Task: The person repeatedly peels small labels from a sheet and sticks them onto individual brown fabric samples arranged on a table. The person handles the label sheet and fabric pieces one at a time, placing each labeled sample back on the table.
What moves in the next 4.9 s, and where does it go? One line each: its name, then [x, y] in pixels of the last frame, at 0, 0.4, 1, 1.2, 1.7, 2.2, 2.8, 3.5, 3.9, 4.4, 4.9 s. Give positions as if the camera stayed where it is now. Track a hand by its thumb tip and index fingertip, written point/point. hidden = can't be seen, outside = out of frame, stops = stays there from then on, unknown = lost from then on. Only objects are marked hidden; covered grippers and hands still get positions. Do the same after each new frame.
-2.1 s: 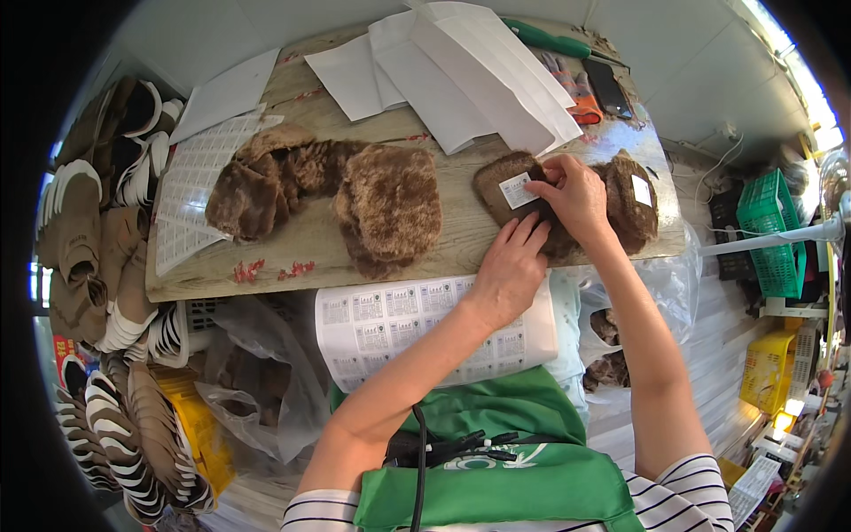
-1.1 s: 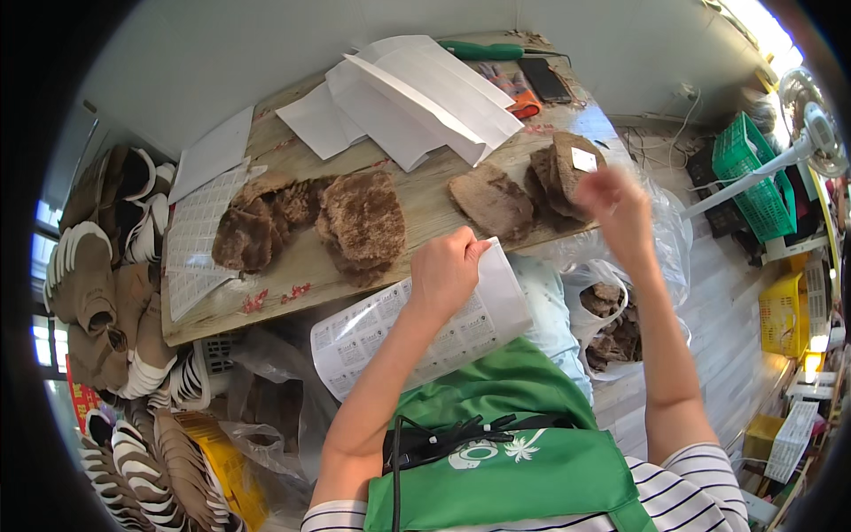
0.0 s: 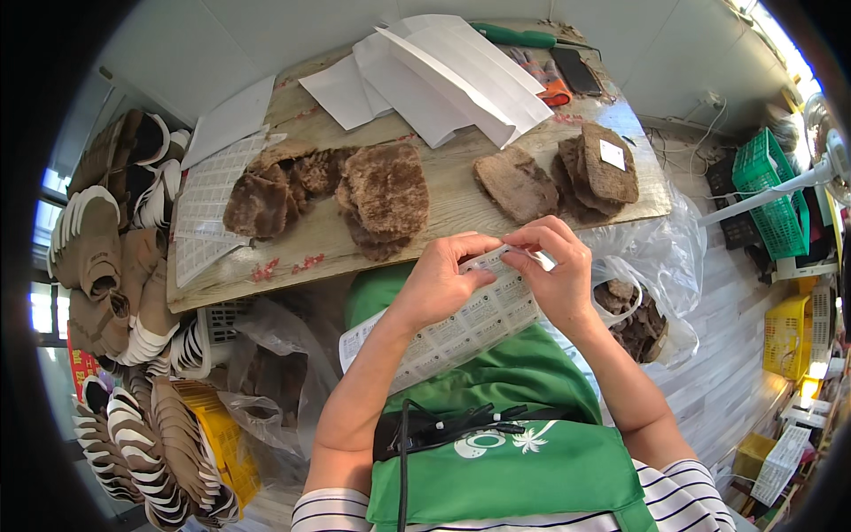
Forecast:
white sheet of printed labels: [445, 323] [448, 319] [461, 318] [455, 308] [469, 304] [468, 306] [470, 312] [471, 312] [462, 298] [462, 298] [461, 316]
brown furry fabric piece: [517, 184] [517, 184] [517, 184] [517, 184] [517, 184] [517, 184] [509, 193] [600, 143] [604, 168] stops
small white printed label: hidden hidden [504, 256] [557, 227] [513, 187] [508, 186] [510, 187] [608, 136] [607, 157] stops
left hand: [492, 280]/[504, 249] [494, 276]/[506, 246] [493, 280]/[483, 271] [503, 271]/[499, 260] [512, 262]/[510, 252] [511, 261]/[510, 251] [519, 265]/[516, 256] [518, 270]/[511, 260] [496, 240]/[480, 244] [498, 238]/[487, 226] [521, 296]/[506, 247]
right hand: [505, 258]/[512, 239] [511, 253]/[516, 241] [531, 259]/[536, 255] [571, 218]/[578, 213] [520, 180]/[525, 173] [509, 186]/[524, 173] [516, 183]/[532, 168] [621, 130]/[637, 108] [544, 253]/[553, 216] [540, 268]/[537, 237] [547, 258]/[543, 228]

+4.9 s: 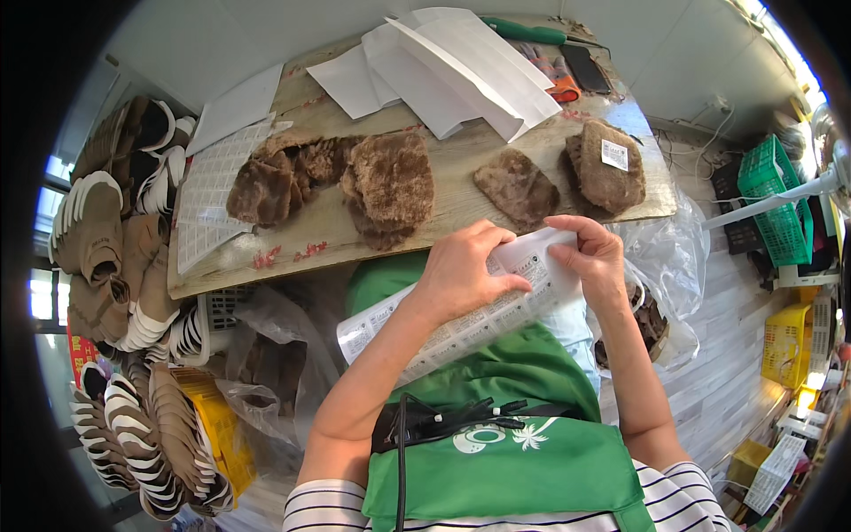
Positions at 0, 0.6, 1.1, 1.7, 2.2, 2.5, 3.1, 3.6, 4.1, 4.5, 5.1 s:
white sheet of printed labels: [463, 309] [448, 308] [454, 317] [455, 316] [452, 318] [451, 323] [455, 308] [450, 308] stops
small white printed label: hidden hidden hidden hidden hidden [517, 258] [524, 187] [511, 193] stops
left hand: [523, 291]/[510, 241] [511, 277]/[494, 253] [504, 255]/[500, 255] [507, 250]/[501, 255] [505, 247]/[499, 253] [501, 251]/[495, 260] [511, 259]/[506, 251] [505, 262]/[502, 254] [505, 262]/[503, 253] [506, 263]/[503, 253] [500, 260]/[502, 253]
right hand: [550, 253]/[547, 223] [542, 249]/[539, 228] [523, 261]/[525, 241] [520, 261]/[527, 250] [523, 257]/[527, 253] [532, 259]/[540, 257] [536, 185]/[537, 172] [522, 189]/[520, 176] [520, 194]/[521, 178] [516, 197]/[519, 175] [517, 190]/[534, 154]

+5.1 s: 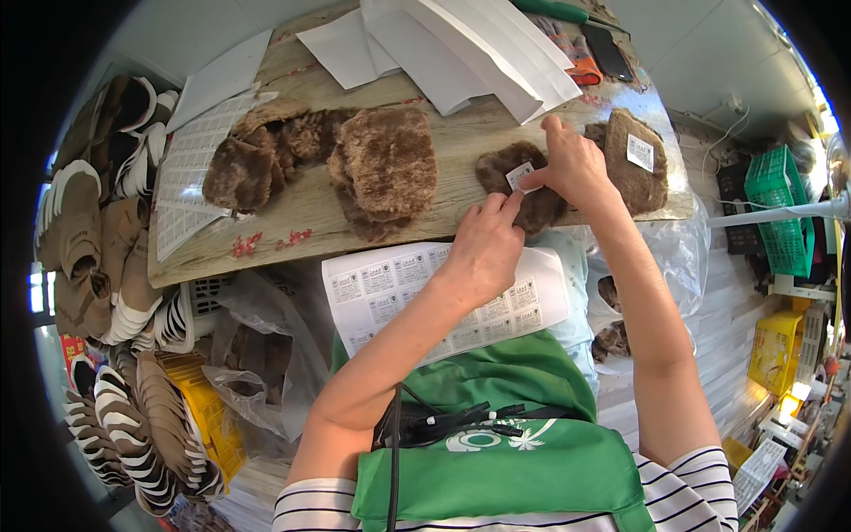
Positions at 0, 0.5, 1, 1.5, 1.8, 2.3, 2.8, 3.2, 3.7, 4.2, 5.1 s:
white sheet of printed labels: [445, 301] [455, 304] [459, 314] [436, 315] [387, 320] [355, 313] [353, 308] [357, 294] [354, 283] [353, 290] [366, 290]
brown furry fabric piece: [521, 185] [596, 153] [631, 166] [631, 160] [640, 160] stops
brown furry fabric piece: [388, 162] [388, 162] [388, 162] [388, 162] [388, 162] [392, 136] [403, 154] [434, 68] [404, 141] [446, 71] [510, 173]
small white printed label: [523, 178] [591, 142] [613, 143] [634, 145] [646, 147] stops
left hand: [505, 252]/[508, 245] [515, 259]/[502, 255] [521, 271]/[503, 268] [504, 259]/[485, 258] [437, 251]/[420, 252] [389, 250]/[374, 254] [389, 245]/[373, 250] [397, 231]/[380, 236] [368, 211]/[353, 217] [374, 228]/[360, 232] [381, 236]/[365, 244]
right hand: [528, 176]/[549, 138] [600, 138]/[610, 138] [595, 136]/[620, 105] [596, 131]/[622, 102] [516, 132]/[528, 113] [440, 101]/[440, 110] [411, 118]/[413, 112] [443, 47]/[430, 46] [425, 129]/[455, 122] [472, 57]/[462, 65] [538, 149]/[550, 132]

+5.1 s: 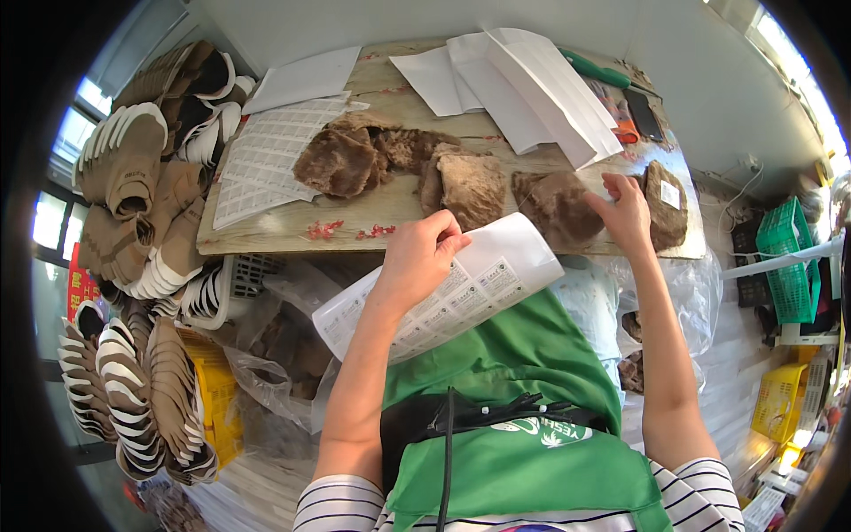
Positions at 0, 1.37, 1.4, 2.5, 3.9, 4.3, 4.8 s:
white sheet of printed labels: [440, 285] [497, 337] [497, 338] [503, 332] [487, 309] stops
small white printed label: hidden hidden hidden [557, 291] [552, 207] stops
left hand: [462, 240]/[446, 246] [544, 282]/[535, 296] [544, 281]/[536, 296] [538, 279]/[528, 291] [542, 274]/[540, 268] stops
right hand: [584, 190]/[593, 178] [565, 291]/[565, 279] [565, 291]/[565, 280] [577, 291]/[584, 289] [548, 213]/[564, 196] stops

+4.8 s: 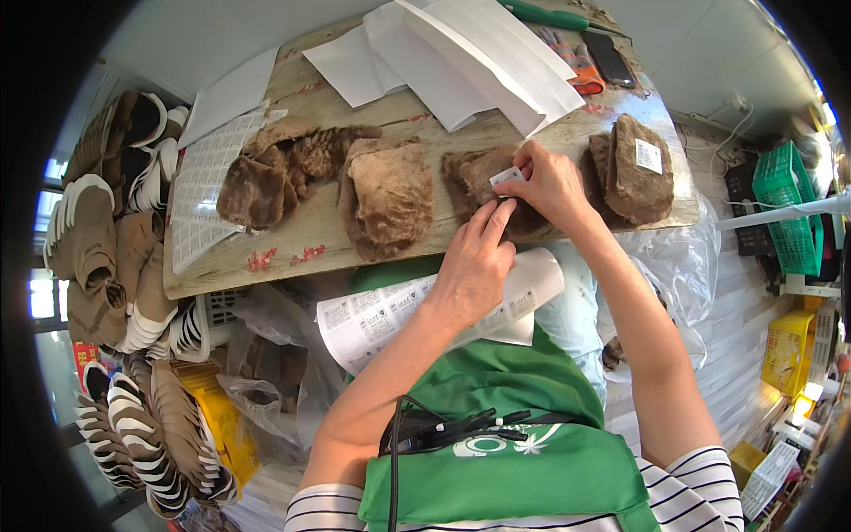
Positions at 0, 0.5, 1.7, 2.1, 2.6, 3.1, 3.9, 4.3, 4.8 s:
white sheet of printed labels: [441, 313] [437, 314] [471, 307] [461, 327] [463, 338] [454, 337] [460, 336] [464, 339] [457, 320]
small white printed label: [508, 180] [505, 183] [644, 148] stops
small white printed label: hidden hidden hidden hidden hidden hidden hidden [506, 287] [529, 173]
left hand: [507, 264]/[500, 258] [496, 256]/[496, 244] [496, 244]/[482, 250] [526, 304]/[514, 255] [514, 294]/[504, 280] [512, 293]/[494, 286] [511, 303]/[498, 287] [492, 307]/[500, 300] [496, 274]/[490, 265]
right hand: [498, 191]/[522, 167] [497, 182]/[518, 162] [574, 249]/[585, 218] [559, 254]/[559, 242] [533, 276]/[534, 253] [532, 280]/[532, 267] [543, 270]/[544, 268] [536, 281]/[538, 282] [539, 175]/[546, 164]

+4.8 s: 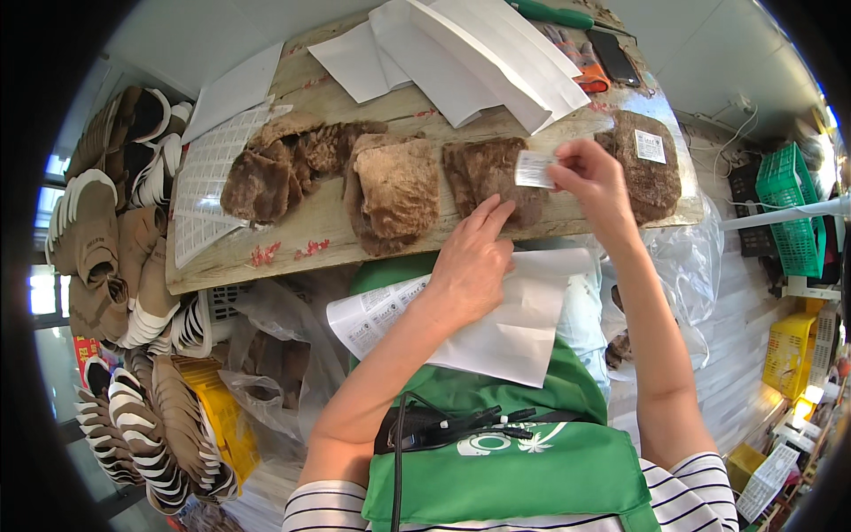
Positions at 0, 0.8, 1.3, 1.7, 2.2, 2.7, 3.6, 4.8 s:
white sheet of printed labels: [463, 315] [452, 316] [453, 309] [442, 302] [447, 309] [456, 313] [518, 323] [477, 310]
brown furry fabric piece: [492, 180] [492, 180] [492, 180] [492, 180] [491, 168] [658, 168] stops
small white printed label: [536, 169] [501, 173] [497, 172] [497, 171] [495, 170] [669, 152] stops
left hand: [502, 269]/[496, 261] [498, 271]/[491, 265] [497, 259]/[492, 255] [488, 252]/[488, 247] [495, 258]/[490, 252] [496, 280]/[479, 274] [505, 302]/[507, 257] [469, 226]/[426, 192]
right hand: [545, 172]/[553, 161] [508, 171]/[515, 159] [494, 176]/[513, 159] [491, 175]/[516, 154] [506, 161]/[525, 151] [680, 143]/[700, 132] [655, 323]/[651, 297] [520, 306]/[533, 290]

